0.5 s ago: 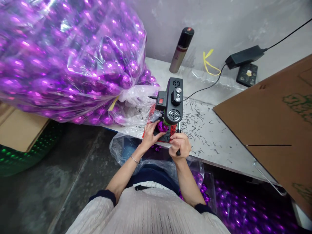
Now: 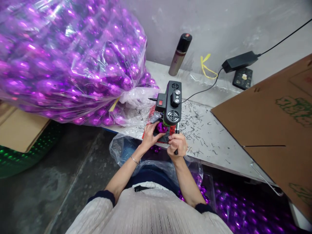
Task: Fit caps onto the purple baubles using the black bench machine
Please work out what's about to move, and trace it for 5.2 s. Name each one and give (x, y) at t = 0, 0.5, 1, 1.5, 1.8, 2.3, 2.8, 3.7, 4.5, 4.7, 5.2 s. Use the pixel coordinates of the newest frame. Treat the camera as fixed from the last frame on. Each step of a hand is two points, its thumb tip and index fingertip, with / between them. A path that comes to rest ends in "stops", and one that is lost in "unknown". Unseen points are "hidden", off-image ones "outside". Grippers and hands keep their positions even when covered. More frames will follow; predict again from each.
purple bauble: (162, 127) (162, 130) (153, 146) hidden hidden hidden hidden hidden hidden hidden hidden
purple bauble: hidden hidden hidden hidden (141, 115) (157, 128) (161, 125) (162, 127) (163, 128) (162, 130) hidden
black machine lever handle: (176, 146) (179, 146) (179, 144) (179, 145) (179, 145) (179, 146) (180, 146) (178, 146) (174, 145) (184, 145) (179, 145)
left hand: (164, 133)/(159, 122) (165, 133)/(159, 121) (141, 121)/(142, 114) (146, 100)/(142, 102) (140, 115)/(143, 113) (161, 133)/(155, 122) (164, 132)/(160, 120) (166, 135)/(161, 121) (166, 133)/(161, 121) (165, 137)/(159, 124) (143, 129)/(146, 123)
right hand: (174, 142)/(168, 143) (177, 139)/(171, 142) (175, 138)/(170, 143) (175, 139)/(169, 144) (176, 139)/(170, 143) (174, 139)/(170, 143) (175, 139)/(170, 143) (174, 141)/(169, 143) (172, 141)/(167, 144) (179, 137)/(173, 142) (176, 139)/(170, 143)

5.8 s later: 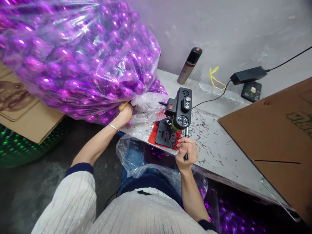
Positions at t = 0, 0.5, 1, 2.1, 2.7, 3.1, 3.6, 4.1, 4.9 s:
purple bauble: hidden (138, 112) (153, 132) (164, 133) (168, 132) stops
left hand: (130, 112)/(132, 113) (140, 116)/(138, 109) (151, 130)/(150, 121) (167, 138)/(163, 125) (170, 138)/(166, 126) (171, 136)/(165, 124) (172, 138)/(168, 126) stops

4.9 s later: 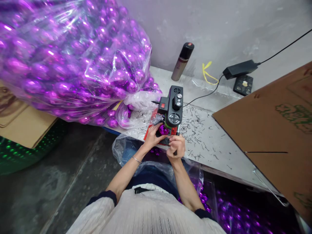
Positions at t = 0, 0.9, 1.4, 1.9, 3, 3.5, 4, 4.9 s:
purple bauble: (163, 130) (149, 152) hidden hidden hidden hidden hidden hidden
purple bauble: hidden hidden (132, 113) (151, 131) (164, 131) (164, 130) (164, 130) (165, 164)
black machine lever handle: (175, 147) (180, 148) (179, 147) (180, 147) (184, 146) (178, 147) (177, 147) (180, 148)
left hand: (168, 136)/(163, 124) (138, 120)/(138, 114) (138, 115)/(132, 107) (154, 131)/(150, 124) (167, 135)/(162, 124) (168, 136)/(162, 124) (167, 136)/(162, 125) (153, 137)/(151, 126)
right hand: (173, 144)/(168, 146) (177, 141)/(171, 146) (176, 141)/(171, 146) (176, 140)/(171, 146) (178, 138)/(173, 143) (174, 143)/(170, 144) (175, 144)/(169, 145) (177, 141)/(172, 146)

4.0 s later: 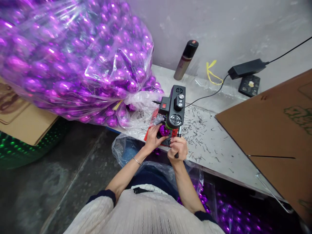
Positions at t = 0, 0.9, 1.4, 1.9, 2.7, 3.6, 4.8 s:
purple bauble: (164, 131) (164, 166) hidden hidden hidden hidden hidden
purple bauble: hidden (131, 108) (138, 111) (156, 128) (164, 132) (164, 130) (163, 135)
black machine lever handle: (177, 149) (181, 150) (180, 149) (189, 146) (188, 148) (179, 149) (189, 146)
left hand: (168, 136)/(163, 125) (154, 137)/(152, 125) (142, 113)/(138, 107) (159, 131)/(154, 122) (167, 137)/(163, 126) (168, 136)/(164, 125) (166, 142)/(163, 130)
right hand: (175, 145)/(169, 146) (178, 142)/(172, 147) (177, 142)/(172, 147) (184, 136)/(178, 142) (183, 138)/(177, 143) (176, 146)/(170, 146) (184, 137)/(176, 142)

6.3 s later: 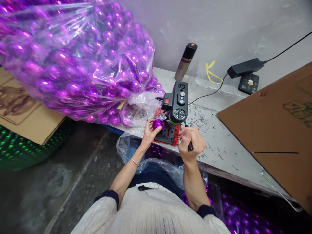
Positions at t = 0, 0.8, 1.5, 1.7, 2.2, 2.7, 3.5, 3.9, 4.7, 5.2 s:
purple bauble: (158, 124) (167, 129) (167, 129) (166, 129) (166, 129) (166, 132) hidden hidden hidden hidden
black machine lever handle: (190, 141) (187, 143) (181, 144) (181, 144) (180, 144) (191, 140) (184, 144) (188, 138) stops
large clear bag of purple baubles: (82, 64) (82, 64) (82, 64) (82, 64) (82, 64) (82, 64) (82, 64) (66, 46) (56, 38) (59, 42)
left hand: (160, 126)/(155, 121) (170, 135)/(166, 123) (169, 136)/(165, 123) (169, 135)/(165, 123) (169, 135)/(165, 123) (167, 141)/(165, 128) (133, 115)/(131, 110) (102, 119)/(88, 119) (116, 112)/(103, 107) (122, 98)/(118, 88)
right hand: (184, 132)/(179, 139) (183, 135)/(177, 140) (179, 141)/(173, 142) (178, 141)/(173, 142) (177, 142)/(172, 142) (187, 130)/(179, 136) (176, 138)/(178, 137) (135, 133)/(135, 121) (133, 101)/(130, 89) (130, 104)/(127, 92)

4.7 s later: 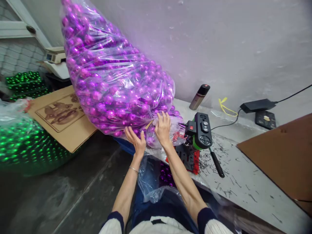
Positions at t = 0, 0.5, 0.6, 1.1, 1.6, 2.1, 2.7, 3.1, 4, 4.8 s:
purple bauble: hidden hidden hidden hidden hidden hidden hidden (168, 127) (181, 151) (185, 154)
large clear bag of purple baubles: (119, 79) (117, 80) (115, 80) (121, 82) (121, 85) stops
left hand: (141, 130)/(130, 125) (146, 119)/(144, 111) (145, 119)/(144, 112) (158, 133)/(151, 123) unknown
right hand: (157, 122)/(155, 112) (152, 125)/(151, 115) (154, 126)/(151, 117) (158, 120)/(151, 116) (145, 158)/(136, 152) (161, 187)/(154, 181) (165, 193)/(158, 189) (169, 193)/(162, 188) (182, 191)/(173, 183) (214, 181)/(227, 172)

